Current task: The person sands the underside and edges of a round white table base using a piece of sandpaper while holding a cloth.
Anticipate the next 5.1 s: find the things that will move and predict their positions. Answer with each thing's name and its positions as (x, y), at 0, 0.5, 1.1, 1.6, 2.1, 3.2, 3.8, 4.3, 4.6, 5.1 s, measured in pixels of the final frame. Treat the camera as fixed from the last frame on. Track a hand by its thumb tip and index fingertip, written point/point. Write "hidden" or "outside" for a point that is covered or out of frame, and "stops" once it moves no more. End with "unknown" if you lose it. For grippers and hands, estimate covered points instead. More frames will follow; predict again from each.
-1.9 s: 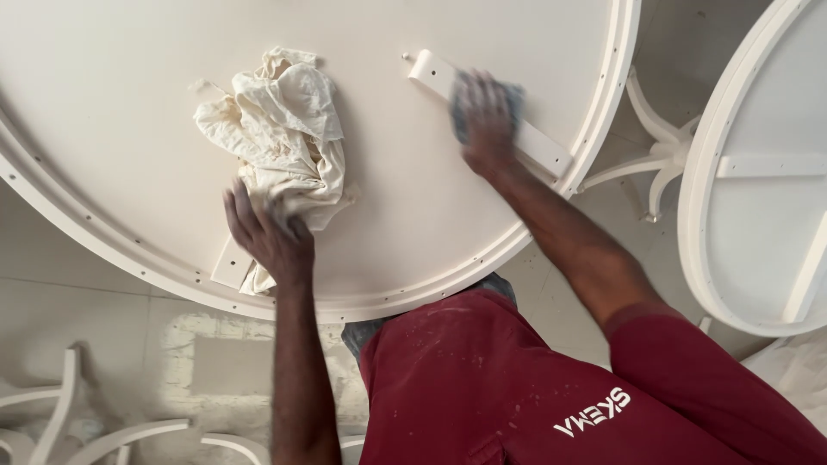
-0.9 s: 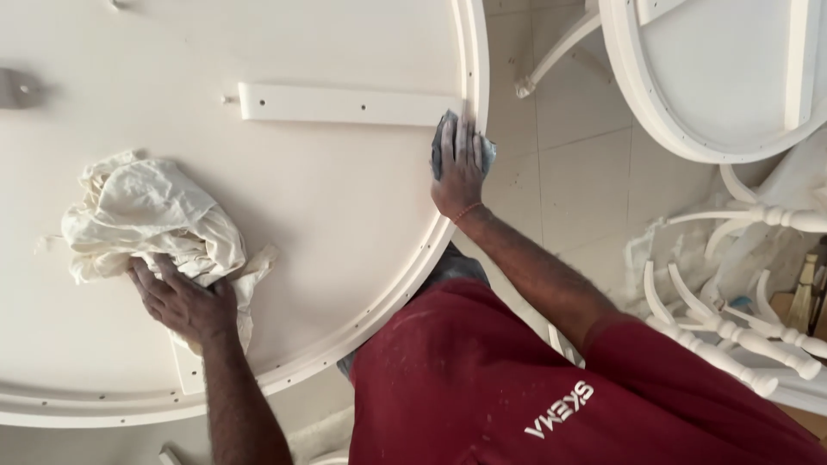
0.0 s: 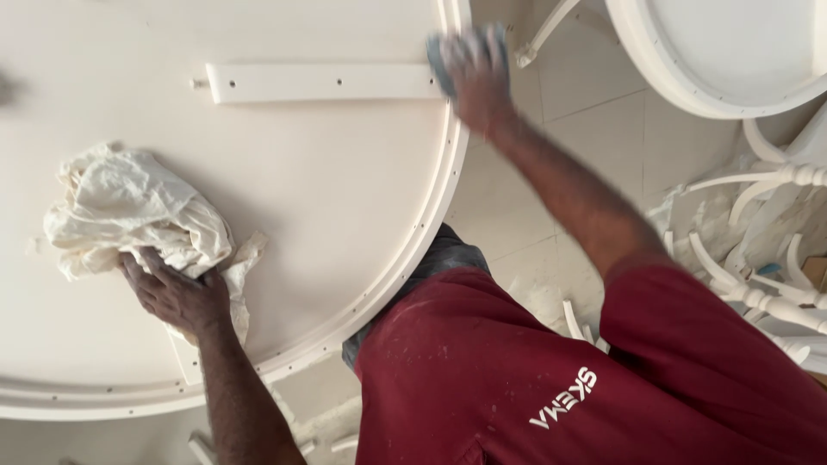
crumpled cream cloth: (140, 216) (132, 214) (132, 211) (141, 208) (150, 212) (144, 207) (153, 211) (224, 267) stops
blue-grey sandpaper piece: (465, 61) (459, 98) outside outside outside (441, 210) (421, 238) (426, 227) (435, 204) (458, 119)
left hand: (202, 253)/(140, 249) (199, 253)/(138, 247) (201, 233)/(136, 241) (201, 222)/(135, 232) (213, 233)/(144, 245) (203, 249)/(136, 247) (211, 264)/(177, 250) (282, 311)/(244, 292) (281, 308)/(243, 292) (249, 316)/(229, 304)
right hand: (446, 96)/(444, 43) (460, 110)/(449, 71) outside unknown

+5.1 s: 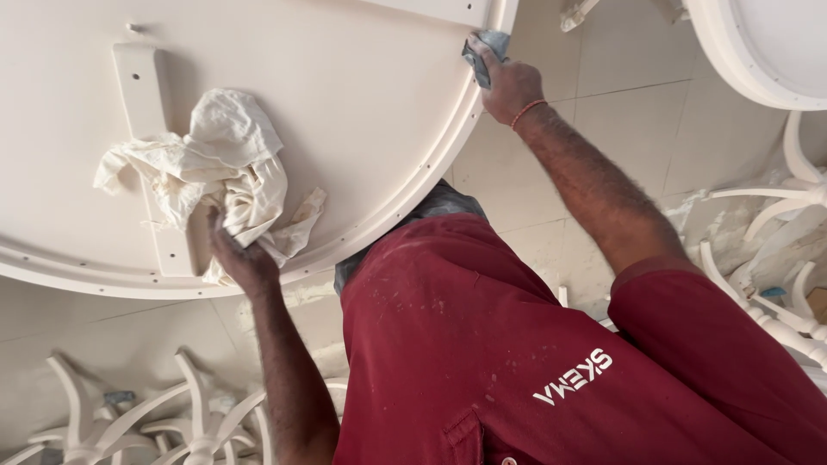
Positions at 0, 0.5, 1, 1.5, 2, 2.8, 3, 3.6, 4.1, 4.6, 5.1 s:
crumpled cream cloth: (217, 171) (191, 178) (182, 192) outside (65, 225) (69, 219) (67, 217) (73, 199) (61, 204) (67, 228) (67, 228)
blue-grey sandpaper piece: (486, 53) (481, 72) (334, 259) (372, 219) (236, 285) (279, 290) (221, 289) (423, 223) (257, 286) (352, 239) (403, 197)
left hand: (238, 226)/(219, 210) (200, 177)/(164, 139) (171, 195)/(184, 170) outside (187, 253)/(149, 225) (188, 248)/(154, 218) (186, 248)/(149, 217) (187, 251)/(150, 219) (205, 273)/(140, 218) (239, 289)/(221, 261) (309, 283)/(297, 259)
right hand: (486, 80)/(472, 38) (477, 99)/(471, 54) (335, 277)/(333, 244) (365, 231)/(359, 211) (222, 307)/(207, 286) (263, 303)/(244, 302) (203, 314)/(191, 304) (425, 241)/(405, 233) (249, 293)/(234, 281) (348, 258)/(330, 239) (403, 223)/(381, 204)

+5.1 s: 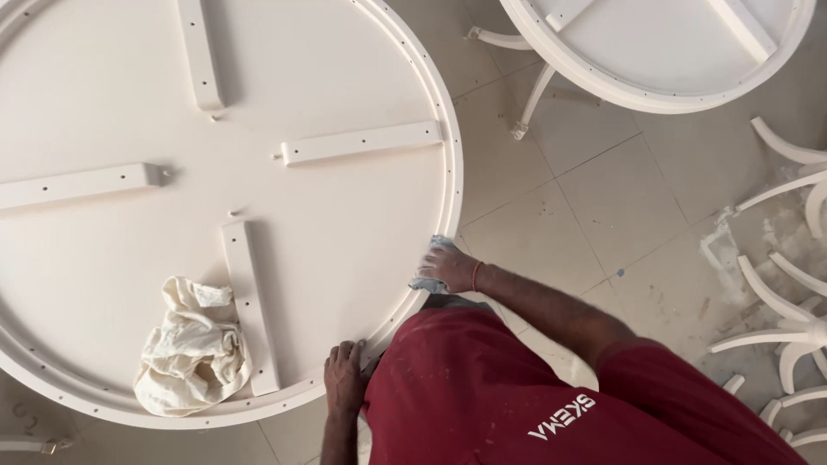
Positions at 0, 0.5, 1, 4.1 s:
blue-grey sandpaper piece: (434, 264) (434, 258) (436, 258) (453, 163)
left hand: (378, 361)/(363, 341) (407, 332)/(385, 322) (404, 261)/(398, 261) (405, 338)/(384, 324)
right hand: (441, 285)/(418, 274) (443, 279)/(418, 268) (444, 279)/(421, 267) (446, 177)/(445, 179)

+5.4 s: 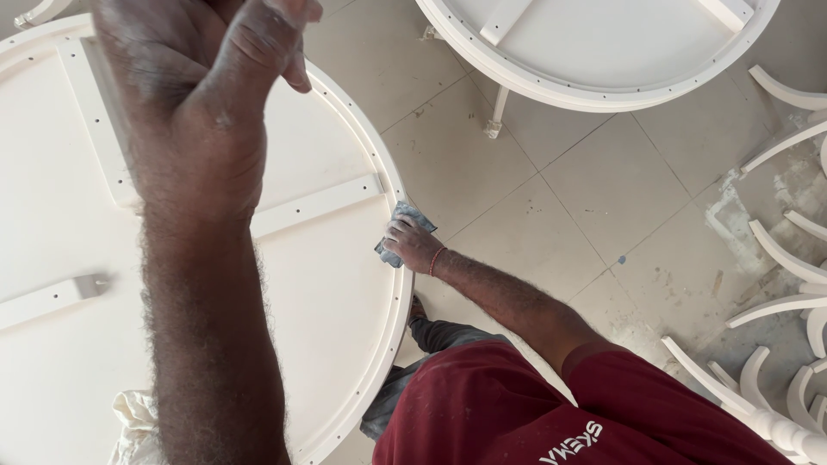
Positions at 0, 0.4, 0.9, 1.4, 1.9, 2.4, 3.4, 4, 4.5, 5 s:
blue-grey sandpaper piece: (404, 234) (403, 232) (407, 225) (404, 202) (400, 303) (400, 301) (314, 434) (281, 403) (277, 401) (312, 398)
left hand: (280, 22)/outside (283, 65)/outside (345, 322)/(318, 275) (357, 377)/(334, 354) (359, 414)/(339, 401) (359, 420)/(339, 402) outside outside outside outside
right hand: (397, 248)/(387, 244) (396, 250)/(387, 245) (399, 240)/(391, 237) (398, 221)/(398, 219) (386, 318)/(393, 309) (400, 313)/(396, 310) (311, 443)/(297, 434) (276, 412)/(266, 409) (275, 424)/(266, 423) (322, 418)/(300, 428)

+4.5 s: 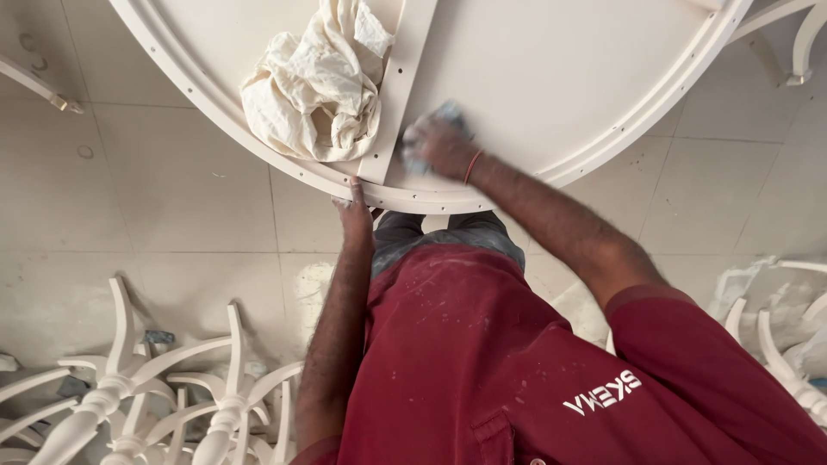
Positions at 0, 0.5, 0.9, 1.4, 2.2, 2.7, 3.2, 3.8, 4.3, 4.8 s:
crumpled cream cloth: (317, 88) (317, 88) (317, 88) (317, 88) (321, 51) (320, 41) outside outside outside outside
blue-grey sandpaper piece: (433, 138) (454, 163) (456, 52) (453, 79) (400, 143) outside (457, 40) outside outside outside
left hand: (354, 179)/(337, 181) (353, 175)/(335, 180) (354, 179)/(337, 183) (359, 183)/(327, 183) (382, 124)/(359, 98) (382, 112)/(358, 91) (398, 12)/outside outside outside outside
right hand: (414, 157)/(406, 150) (447, 186)/(424, 179) (435, 82)/(425, 66) (442, 99)/(443, 83) (395, 138)/(404, 123) outside (453, 42)/(457, 7) (443, 18)/outside outside outside

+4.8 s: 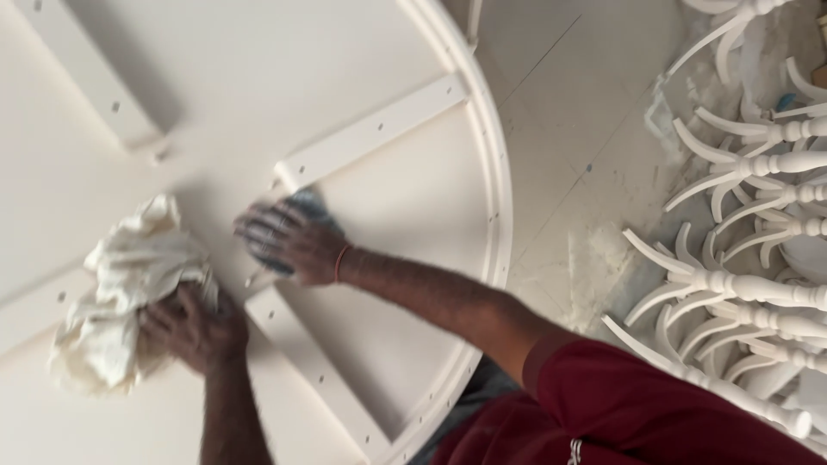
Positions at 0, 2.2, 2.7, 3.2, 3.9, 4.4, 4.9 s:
crumpled cream cloth: (133, 294) hidden hidden (139, 271) (124, 300) (135, 285) (135, 286)
blue-grey sandpaper piece: (287, 230) (378, 187) (382, 189) (378, 191) (380, 191) (382, 194) (457, 154)
right hand: (277, 269)/(242, 240) (351, 223)/(334, 189) (356, 225)/(337, 193) (356, 224)/(335, 192) (353, 225)/(333, 191) (346, 219)/(333, 194) (427, 156)/(429, 127)

